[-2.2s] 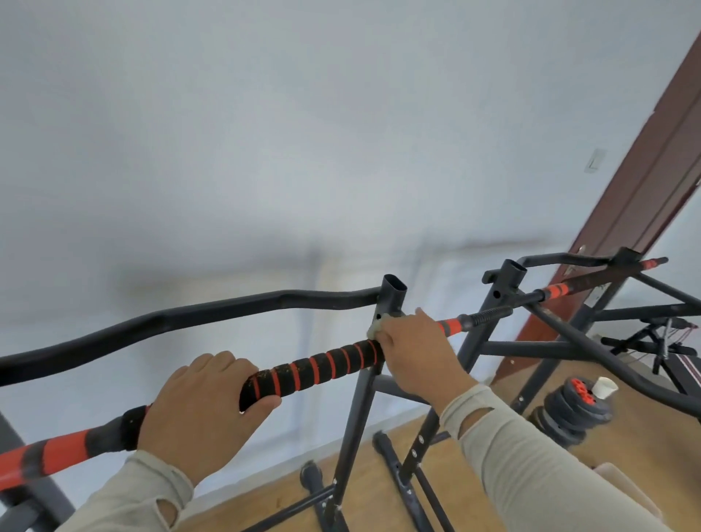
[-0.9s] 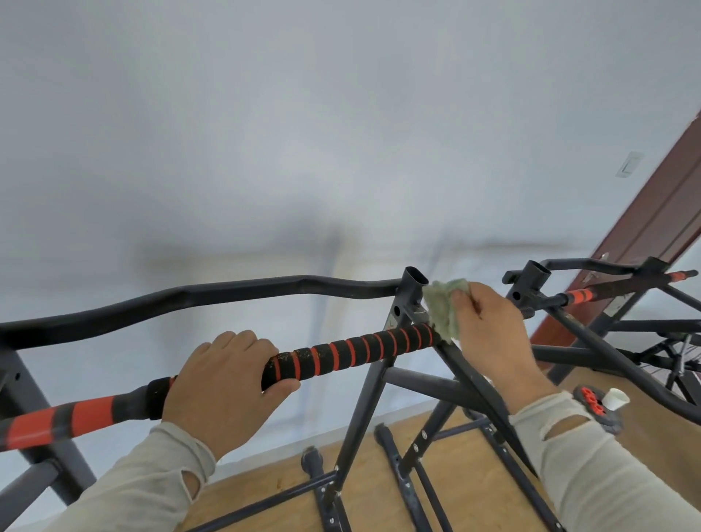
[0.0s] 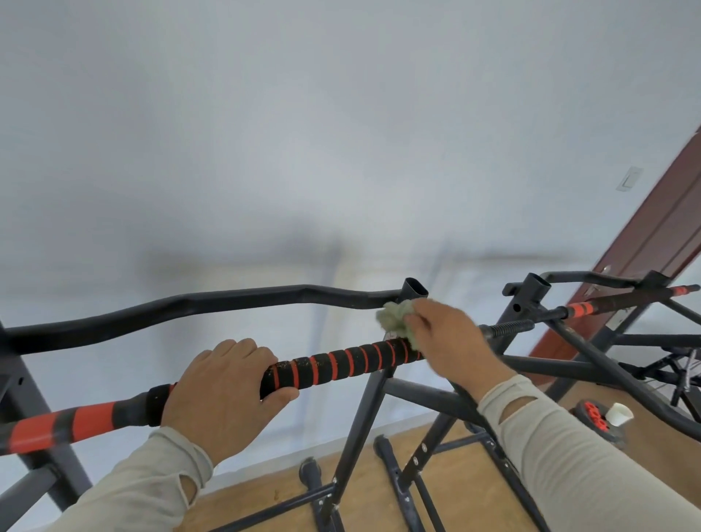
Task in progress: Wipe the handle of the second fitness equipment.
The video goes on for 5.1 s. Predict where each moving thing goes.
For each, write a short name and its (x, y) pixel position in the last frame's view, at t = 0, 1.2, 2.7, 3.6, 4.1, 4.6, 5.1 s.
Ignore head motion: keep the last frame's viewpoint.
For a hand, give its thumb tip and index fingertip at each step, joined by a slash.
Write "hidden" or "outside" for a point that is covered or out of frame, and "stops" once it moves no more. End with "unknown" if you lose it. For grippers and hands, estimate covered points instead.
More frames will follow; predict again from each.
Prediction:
green cleaning cloth: (398, 320) (312, 356) (184, 378) (227, 376) (276, 355) (222, 382) (192, 387)
barbell bar with black and red striped foam grip: (320, 369) (312, 370) (291, 378) (300, 375) (300, 376) stops
left hand: (301, 385)/(277, 368) (299, 385)/(273, 372) (202, 404)/(172, 394) (222, 413)/(175, 393) (223, 411)/(177, 391) (145, 430)/(96, 426) (144, 429)/(95, 422)
right hand: (411, 315)/(408, 332) (320, 376)/(309, 362) (184, 399)/(177, 408) (246, 400)/(234, 384) (259, 394)/(252, 390) (228, 390)/(229, 391) (220, 395)/(207, 393)

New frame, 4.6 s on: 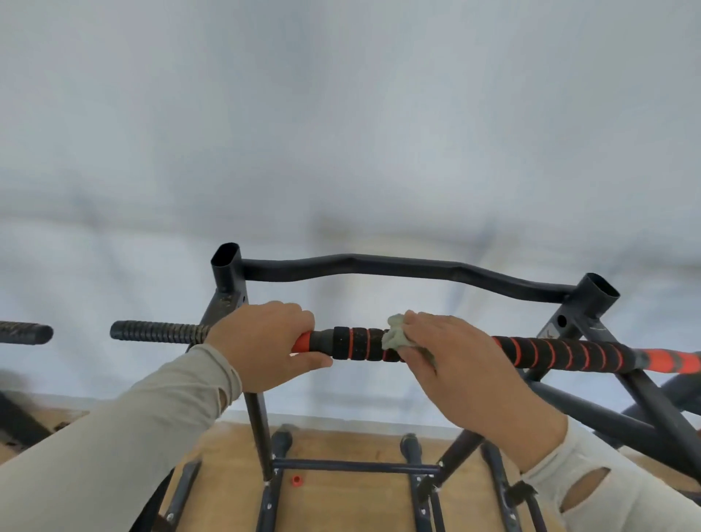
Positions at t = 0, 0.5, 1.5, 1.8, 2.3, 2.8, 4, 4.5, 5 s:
green cleaning cloth: (396, 335) (368, 333) (423, 292) (355, 332) (434, 387) (376, 337) (601, 338) (403, 332) (562, 322)
barbell bar with black and red striped foam grip: (466, 349) (462, 348) (459, 348) (465, 350) (468, 348) (477, 348) (469, 348) (475, 343) (464, 335)
left hand: (331, 358)/(297, 344) (332, 356)/(296, 341) (331, 355)/(299, 340) (331, 355)/(298, 342) (336, 363)/(312, 330) (361, 298)/(358, 308) (367, 295)/(360, 300) (373, 293)/(354, 313) (374, 297)/(353, 310)
right hand: (402, 343)/(400, 344) (391, 346)/(380, 341) (439, 279)/(447, 304) (366, 354)/(364, 339) (453, 351)/(457, 377) (386, 348)/(380, 322) (636, 358)/(611, 354) (417, 349)/(410, 315) (589, 354)/(564, 332)

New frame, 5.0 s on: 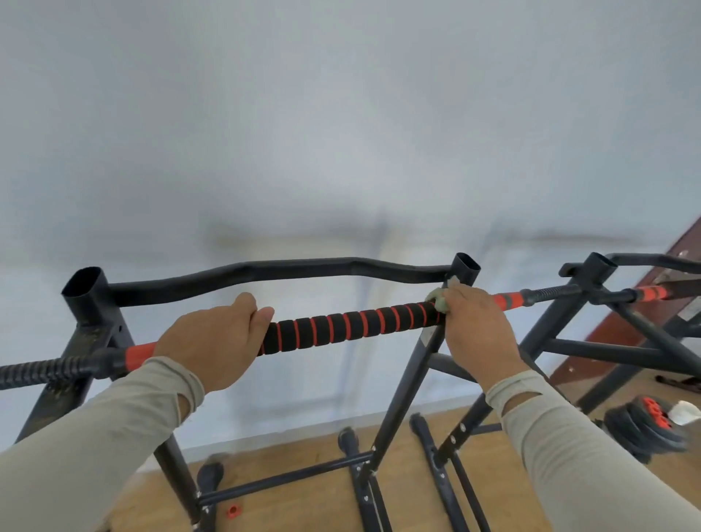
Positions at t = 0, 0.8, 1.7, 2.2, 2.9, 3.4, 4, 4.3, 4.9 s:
green cleaning cloth: (439, 298) (266, 330) (275, 323) (418, 303) (453, 301) (212, 346) (445, 300) (302, 329) (415, 306)
left hand: (265, 303)/(246, 320) (241, 355)/(222, 335) (240, 361)/(220, 339) (244, 348)/(229, 344) (239, 359)/(223, 341) (228, 344)/(229, 315) (234, 345)/(227, 317) (246, 353)/(230, 331) (235, 357)/(228, 336)
right hand: (460, 322)/(441, 307) (307, 349)/(283, 328) (323, 344)/(297, 324) (418, 332)/(409, 313) (475, 336)/(469, 308) (216, 352)/(216, 322) (455, 319)/(444, 307) (316, 336)/(308, 328) (446, 343)/(422, 306)

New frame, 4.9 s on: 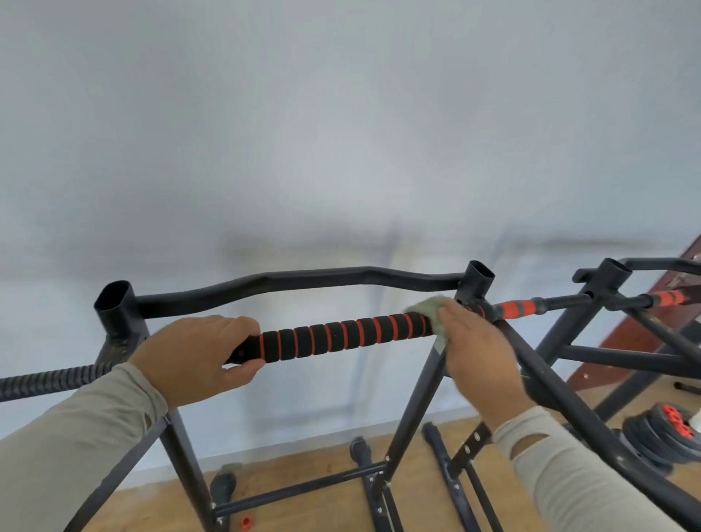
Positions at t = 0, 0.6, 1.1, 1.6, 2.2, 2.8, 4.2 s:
green cleaning cloth: (432, 315) (375, 317) (374, 327) (405, 323) (265, 350) (235, 367) (57, 407)
barbell bar with black and red striped foam grip: (368, 331) (359, 329) (371, 341) (373, 337) (378, 351) (395, 367) (296, 358)
left hand: (258, 368)/(251, 347) (256, 363)/(246, 337) (262, 371)/(255, 351) (273, 364)/(263, 326) (247, 380)/(250, 340) outside outside
right hand: (463, 352)/(439, 315) (395, 337)/(377, 329) (416, 356)/(392, 326) (414, 346)/(401, 329) (271, 364)/(250, 333) (255, 343)/(241, 369) (64, 414)/(65, 400)

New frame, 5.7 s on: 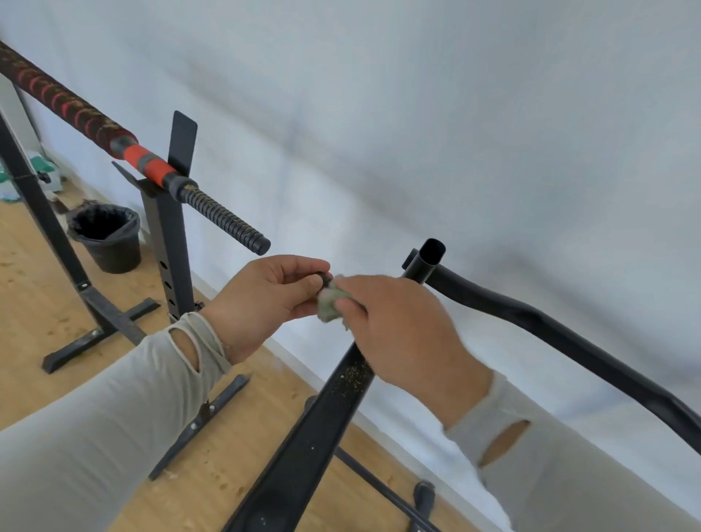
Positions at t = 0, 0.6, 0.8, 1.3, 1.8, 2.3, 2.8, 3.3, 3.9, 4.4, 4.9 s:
green cleaning cloth: (332, 303) (364, 314) (311, 276) (394, 331) (338, 298) (381, 327) (356, 308) (366, 326) (389, 320) (383, 328) (394, 313)
barbell bar with black and red striped foam grip: (326, 281) (331, 293) (319, 296) (545, 455) (322, 284) (346, 302) (333, 293) (336, 296) (526, 435) (617, 457) (569, 444)
left hand: (316, 281)/(326, 272) (309, 286)/(325, 274) (316, 290)/(331, 280) (316, 273)/(323, 282) (323, 258)/(321, 290) (311, 278)/(322, 274) (309, 282)/(319, 273) (310, 282)/(320, 275) (315, 272)/(325, 279) (314, 279)/(327, 272) (316, 275)/(328, 273)
right hand: (343, 293)/(334, 305) (370, 300)/(374, 321) (321, 264)/(332, 293) (406, 331)/(403, 341) (347, 296)/(339, 308) (387, 328)/(384, 324) (370, 324)/(364, 337) (375, 332)/(359, 330) (399, 325)/(409, 334) (389, 336)/(383, 323) (405, 316)/(415, 318)

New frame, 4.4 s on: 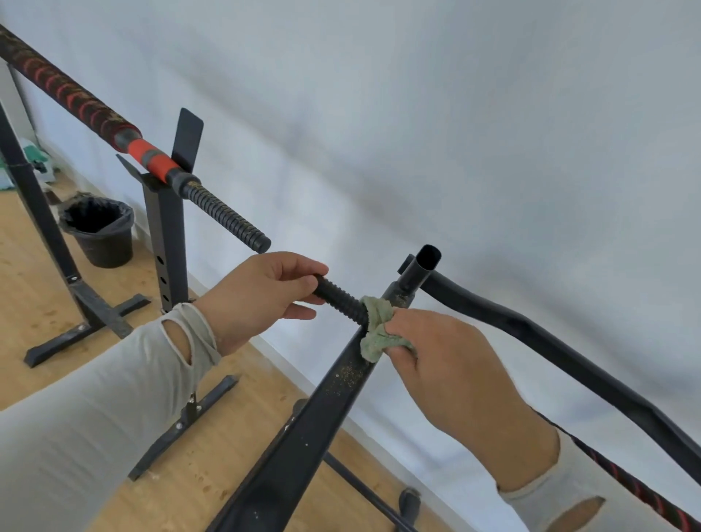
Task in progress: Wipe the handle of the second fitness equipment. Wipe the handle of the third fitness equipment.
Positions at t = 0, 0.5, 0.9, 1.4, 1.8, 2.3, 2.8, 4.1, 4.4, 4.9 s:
green cleaning cloth: (379, 330) (391, 315) (396, 328) (315, 300) (411, 311) (385, 320) (365, 314) (397, 320) (350, 330) hidden
barbell bar with black and red striped foam grip: (600, 462) (554, 448) (350, 303) (591, 442) (523, 423) (349, 301) (338, 296) (617, 478) (651, 529) (651, 529)
left hand: (313, 279)/(326, 273) (315, 276)/(326, 274) (319, 273)/(329, 276) (321, 263)/(327, 289) (328, 263)/(331, 278) (320, 282)/(330, 272) (318, 276)/(325, 273) (307, 290)/(323, 273) (366, 307)/(360, 248) unknown
right hand: (385, 338)/(379, 325) (401, 319)/(410, 320) (403, 337)/(396, 336) (345, 312)/(328, 300) (422, 321)/(429, 326) (395, 330)/(385, 325) (379, 321)/(358, 319) (402, 320)/(405, 326) (388, 291)/(352, 318) unknown

